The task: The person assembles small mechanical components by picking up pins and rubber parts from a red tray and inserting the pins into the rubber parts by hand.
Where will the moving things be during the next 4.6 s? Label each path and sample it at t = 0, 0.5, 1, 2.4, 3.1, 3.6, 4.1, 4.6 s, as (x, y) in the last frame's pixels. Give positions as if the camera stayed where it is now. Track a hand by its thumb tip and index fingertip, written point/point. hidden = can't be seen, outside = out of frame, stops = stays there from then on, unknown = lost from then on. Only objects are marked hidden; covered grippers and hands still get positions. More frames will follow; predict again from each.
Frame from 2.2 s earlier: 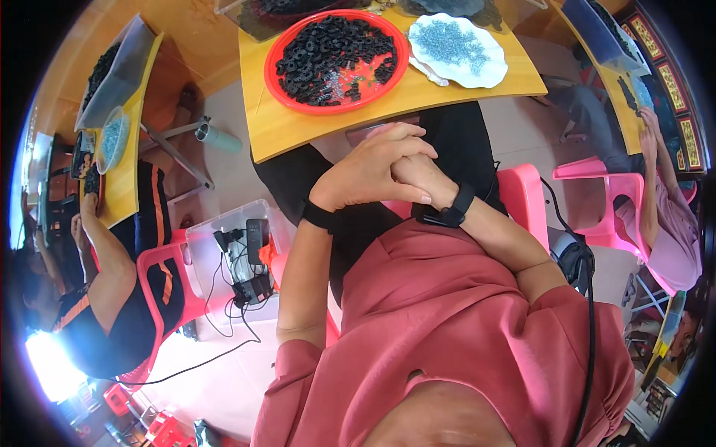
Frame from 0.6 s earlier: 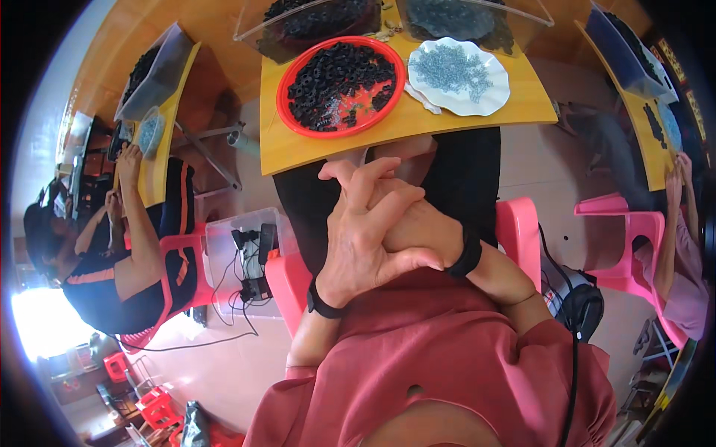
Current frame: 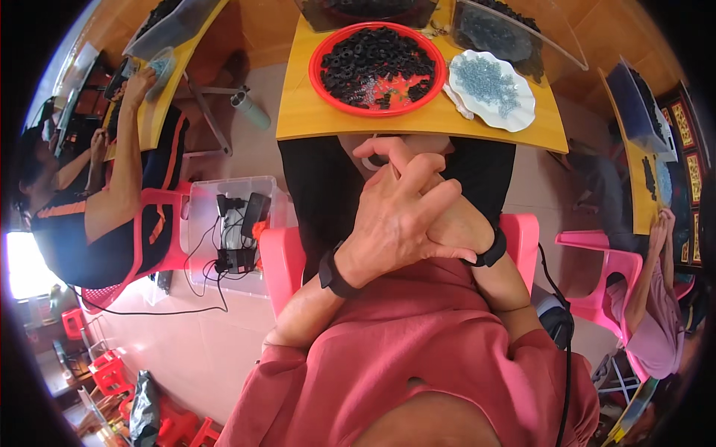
small black rubber ring part: hidden hidden hidden hidden hidden hidden (340, 73) (358, 117)
left hand: (458, 256)/(454, 190) (467, 232)/(440, 165) (448, 238)/(433, 192) (427, 199)/(435, 170) (422, 208)/(431, 183) (364, 103)/(359, 97) (346, 75)/(338, 69) (349, 102)/(365, 107)
right hand: (371, 228)/(347, 207) (392, 234)/(369, 215) (391, 226)/(369, 207) (367, 185)/(355, 167) (386, 156)/(377, 129) (402, 130)/(409, 105) (439, 109)/(437, 94) (408, 87)/(413, 89)

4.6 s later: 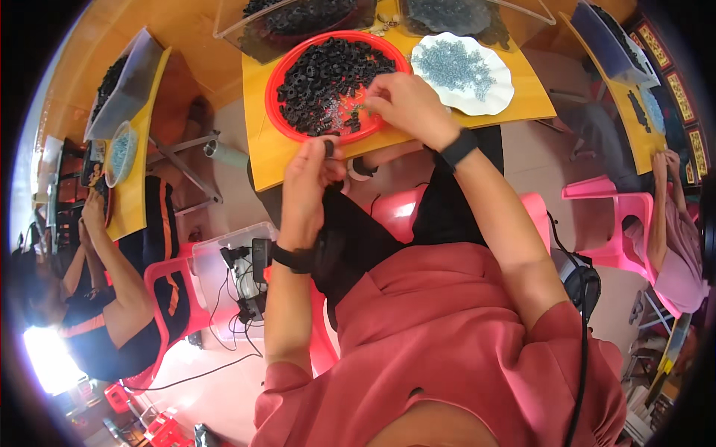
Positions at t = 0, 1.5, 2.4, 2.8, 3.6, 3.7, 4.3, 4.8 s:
small black rubber ring part: (329, 148) (336, 126) (332, 133) (333, 137) (335, 141) (333, 143) (326, 146) (327, 147)
left hand: (315, 136)/(333, 134) (328, 114)/(337, 112) (323, 119)/(335, 125) (322, 118)/(339, 125) (328, 121)/(342, 131) (324, 121)/(340, 132) (322, 124)/(335, 137) (321, 124)/(335, 137)
right hand: (371, 99)/(377, 98) (344, 108)/(342, 101) (335, 116)/(346, 123) (340, 116)/(340, 114) (337, 119)/(344, 128) (338, 119)/(341, 124) (334, 112)/(342, 129) (341, 121)/(343, 122)

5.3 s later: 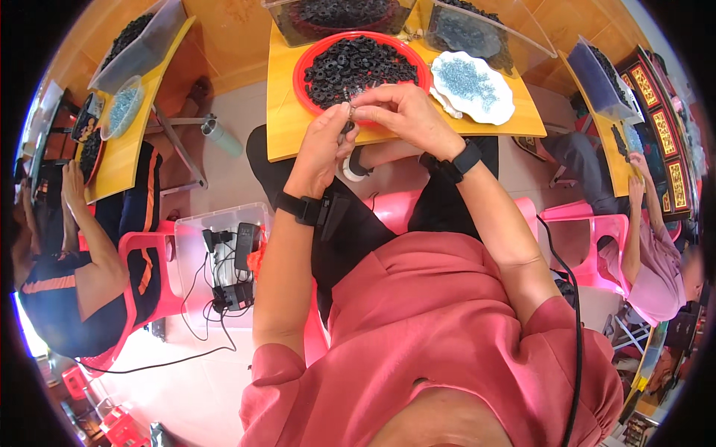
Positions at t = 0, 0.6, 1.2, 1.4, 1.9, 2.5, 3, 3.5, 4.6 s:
small black rubber ring part: (348, 126) (376, 112) (368, 115) (366, 118) (349, 109) (345, 106) (352, 109) (363, 116) (377, 125)
tiny metal pin: hidden hidden hidden hidden hidden hidden (367, 92) (368, 110) (383, 120)
left hand: (347, 103)/(360, 114) (366, 114)/(374, 106) (361, 117)/(363, 109) (360, 121)/(361, 111) (341, 111)/(345, 101) (337, 110)/(342, 99) (345, 112)/(350, 103) (356, 120)/(357, 110) (366, 125)/(371, 119)
right hand: (364, 110)/(358, 104) (386, 98)/(381, 94) (383, 112)/(382, 106) (380, 124)/(378, 112) (405, 81)/(404, 78) (389, 84)/(385, 86) (378, 94)/(374, 90) (378, 111)/(370, 98) (394, 120)/(395, 112)

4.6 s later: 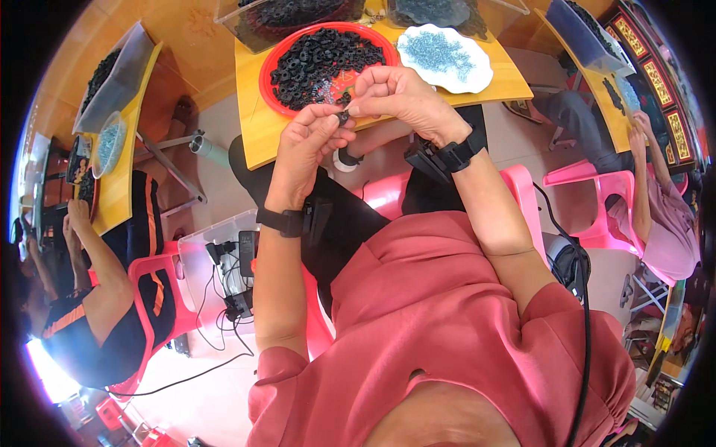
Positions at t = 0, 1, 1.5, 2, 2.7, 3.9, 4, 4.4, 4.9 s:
small black rubber ring part: (342, 116) (342, 118) (334, 111) (332, 110) (333, 114) (330, 106) (333, 107) (335, 109) (344, 109)
left hand: (332, 117)/(338, 111) (336, 116)/(338, 112) (328, 111)/(328, 107) (324, 112)/(323, 112) (324, 115)/(323, 116) (324, 109)/(333, 104) (329, 110)/(340, 106) (328, 111)/(343, 104) (337, 112)/(345, 100)
right hand: (356, 107)/(357, 99) (351, 112)/(359, 101) (344, 107)/(355, 99) (342, 111)/(353, 108) (336, 123)/(339, 91) (340, 100)/(338, 129) (343, 99)/(341, 131) (345, 104)/(332, 132) (352, 95)/(370, 130)

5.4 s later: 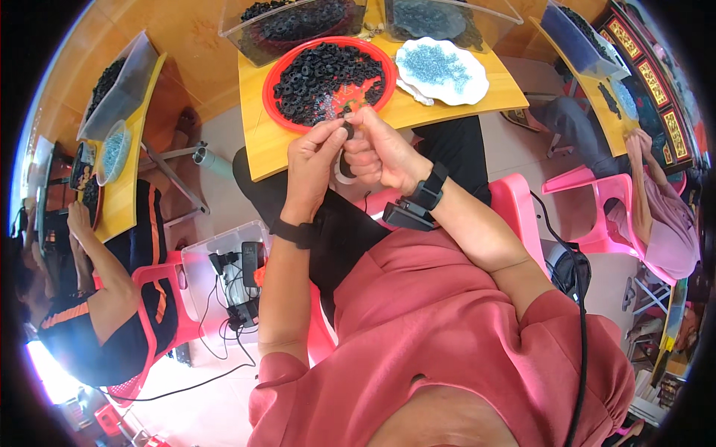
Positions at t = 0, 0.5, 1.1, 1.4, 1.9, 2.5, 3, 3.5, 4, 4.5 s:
left hand: (344, 132)/(349, 122) (345, 130)/(352, 122) (326, 124)/(337, 116) (319, 124)/(340, 122) (303, 389)/(345, 321) (412, 299)/(386, 275) (410, 282)/(391, 269) (451, 308)/(444, 318) (415, 310)/(400, 299) (409, 287)/(416, 282)
right hand: (350, 113)/(375, 143) (349, 115)/(374, 143) outside (380, 74)/(382, 96) (385, 96)/(392, 113) (388, 97)/(393, 113) (384, 98)/(391, 113) (378, 102)/(384, 121) (377, 90)/(388, 107) (360, 96)/(374, 100)

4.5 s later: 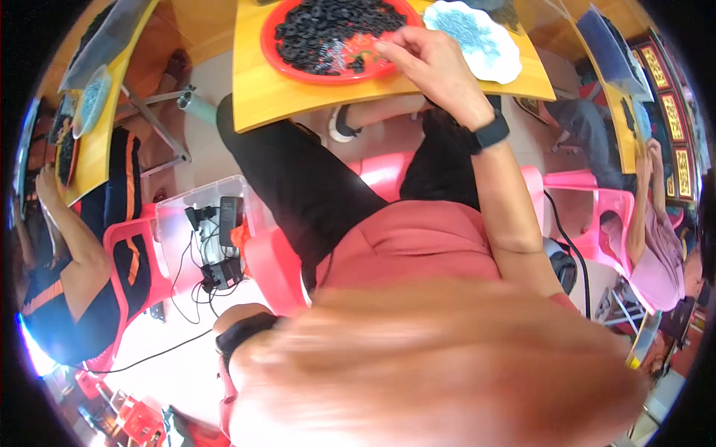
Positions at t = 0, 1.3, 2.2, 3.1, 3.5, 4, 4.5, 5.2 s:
small black rubber ring part: hidden hidden hidden hidden (353, 39) (319, 80) (326, 84) (336, 88)
left hand: (440, 323)/(451, 319) (401, 119)/(413, 124) (336, 97)/(348, 98) (327, 94)/(338, 93) (318, 86)/(329, 84) (311, 85)/(317, 75) (315, 89)/(321, 77) (328, 93)/(330, 83)
right hand: (381, 49)/(395, 56) (356, 40)/(349, 35) (356, 29)/(351, 32) (352, 40)/(350, 32) (342, 49)/(348, 31) (340, 79)/(338, 68) (351, 88)/(344, 75) (357, 88)/(339, 68)

